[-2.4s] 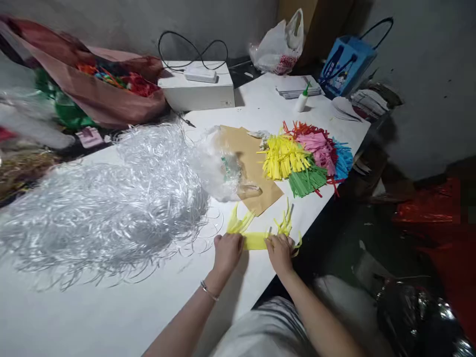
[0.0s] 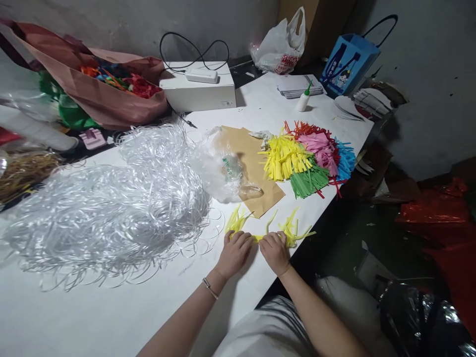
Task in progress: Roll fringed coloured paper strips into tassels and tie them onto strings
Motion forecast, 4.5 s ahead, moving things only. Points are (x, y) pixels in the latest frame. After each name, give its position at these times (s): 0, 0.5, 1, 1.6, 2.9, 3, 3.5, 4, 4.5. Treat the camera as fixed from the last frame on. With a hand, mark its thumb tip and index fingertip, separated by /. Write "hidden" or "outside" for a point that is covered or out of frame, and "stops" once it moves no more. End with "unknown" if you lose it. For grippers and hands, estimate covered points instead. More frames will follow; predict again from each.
yellow fringed paper strip: (258, 238) (261, 241) (257, 240) (257, 240) (261, 235) (264, 242) (265, 238) (263, 189) (268, 182)
left hand: (248, 245)/(254, 240) (247, 244)/(249, 244) (247, 239)/(248, 240) (249, 240)/(252, 240) (259, 237)/(260, 243) (263, 241)/(263, 249) (260, 228)/(260, 230) (247, 191)/(249, 198) (220, 172)/(224, 175)
right hand: (261, 241)/(260, 245) (278, 241)/(276, 244) (265, 242)/(262, 244) (261, 240)/(261, 244) (265, 237)/(264, 242) (265, 241)/(264, 243) (262, 224)/(253, 223) (249, 192)/(248, 198) (247, 180)/(249, 188)

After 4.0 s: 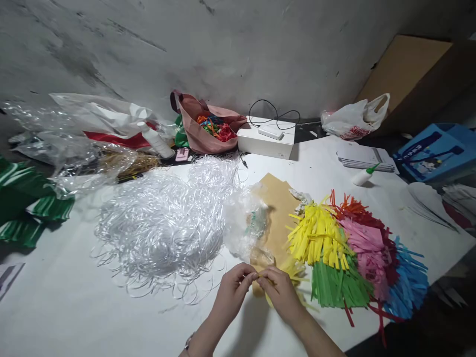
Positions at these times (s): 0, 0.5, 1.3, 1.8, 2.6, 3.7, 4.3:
yellow fringed paper strip: (275, 282) (286, 266) (291, 260) (278, 260) (279, 285) (286, 345) (283, 351)
left hand: (257, 275)/(257, 283) (248, 219)/(250, 222) (252, 230)/(253, 229) (249, 256)/(249, 255) (244, 297)/(250, 300) (238, 356)/(244, 356) outside
right hand: (259, 277)/(256, 282) (266, 251)/(265, 260) (271, 245)/(266, 251) (259, 258)/(255, 266) (254, 297)/(256, 309) outside outside

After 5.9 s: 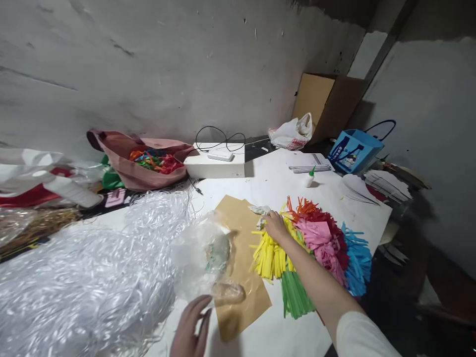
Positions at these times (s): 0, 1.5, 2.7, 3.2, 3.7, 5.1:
yellow fringed paper strip: hidden (282, 236) (312, 243) outside outside outside
left hand: (207, 317)/(209, 303) (269, 226)/(275, 219) (330, 284)/(344, 249) outside outside outside
right hand: (269, 223)/(263, 219) (283, 219)/(280, 224) (332, 270)/(315, 268) outside outside outside

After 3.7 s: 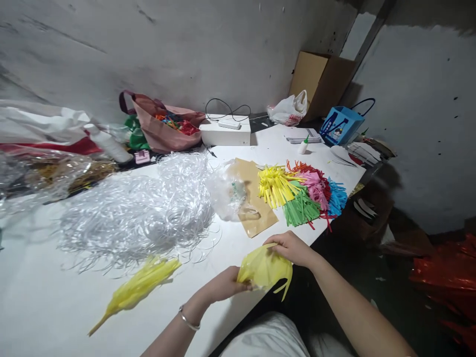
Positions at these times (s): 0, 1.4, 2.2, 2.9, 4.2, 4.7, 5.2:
yellow fringed paper strip: (265, 268) (249, 257) (244, 262) (252, 255) (254, 256) (260, 254) (256, 255)
left hand: (246, 287)/(245, 290) (251, 281)/(252, 275) (221, 272)/(230, 271) (247, 282)/(260, 269) (243, 262)/(240, 269) (245, 258)/(241, 266) (244, 250)/(241, 255)
right hand: (272, 248)/(263, 250) (253, 279)/(250, 273) (259, 271)/(255, 274) (260, 275)/(255, 275) (263, 262)/(265, 263) (276, 252)/(275, 244) (266, 249)/(267, 255)

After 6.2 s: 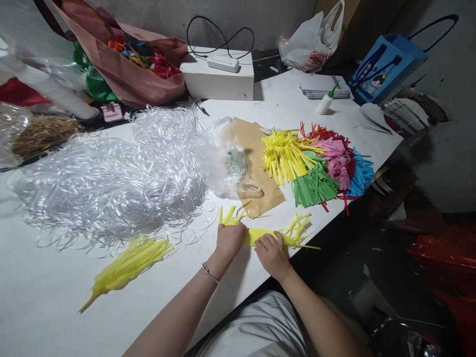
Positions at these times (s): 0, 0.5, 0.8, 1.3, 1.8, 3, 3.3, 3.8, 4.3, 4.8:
left hand: (242, 228)/(242, 233) (249, 249)/(253, 248) (244, 246)/(247, 246) (245, 232)/(244, 237) (246, 231)/(245, 235) (246, 246)/(249, 246) (240, 242)/(242, 244) (241, 241)/(247, 241) (248, 243)/(250, 244) (243, 240)/(246, 241)
right hand: (258, 246)/(255, 244) (262, 249)/(260, 247) (270, 246)/(268, 246) (275, 240)/(274, 243) (272, 237)/(269, 239) (268, 242)/(266, 244) (273, 236)/(273, 240) (260, 243)/(259, 246) (253, 244)/(253, 245) (269, 237)/(268, 239)

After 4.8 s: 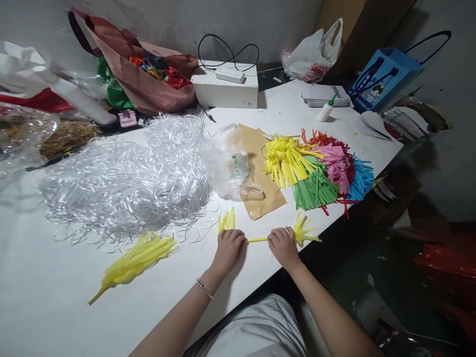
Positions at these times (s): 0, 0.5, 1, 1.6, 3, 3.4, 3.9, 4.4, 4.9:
yellow fringed paper strip: (257, 240) (261, 238) (257, 236) (265, 223) (266, 178) (265, 173) (259, 170) (264, 170) (268, 179)
left hand: (245, 240)/(247, 241) (246, 239)/(251, 240) (253, 236)/(255, 239) (251, 211)/(252, 218) (228, 169)/(231, 172) (227, 160)/(229, 162) (233, 170)/(233, 174) (238, 178)/(239, 180) (241, 185)/(245, 187)
right hand: (269, 238)/(268, 240) (273, 234)/(270, 238) (261, 234)/(261, 238) (258, 208)/(251, 210) (251, 179)/(253, 187) (251, 172)/(249, 180) (242, 171)/(240, 179) (244, 177)/(245, 186) (248, 187)/(247, 191)

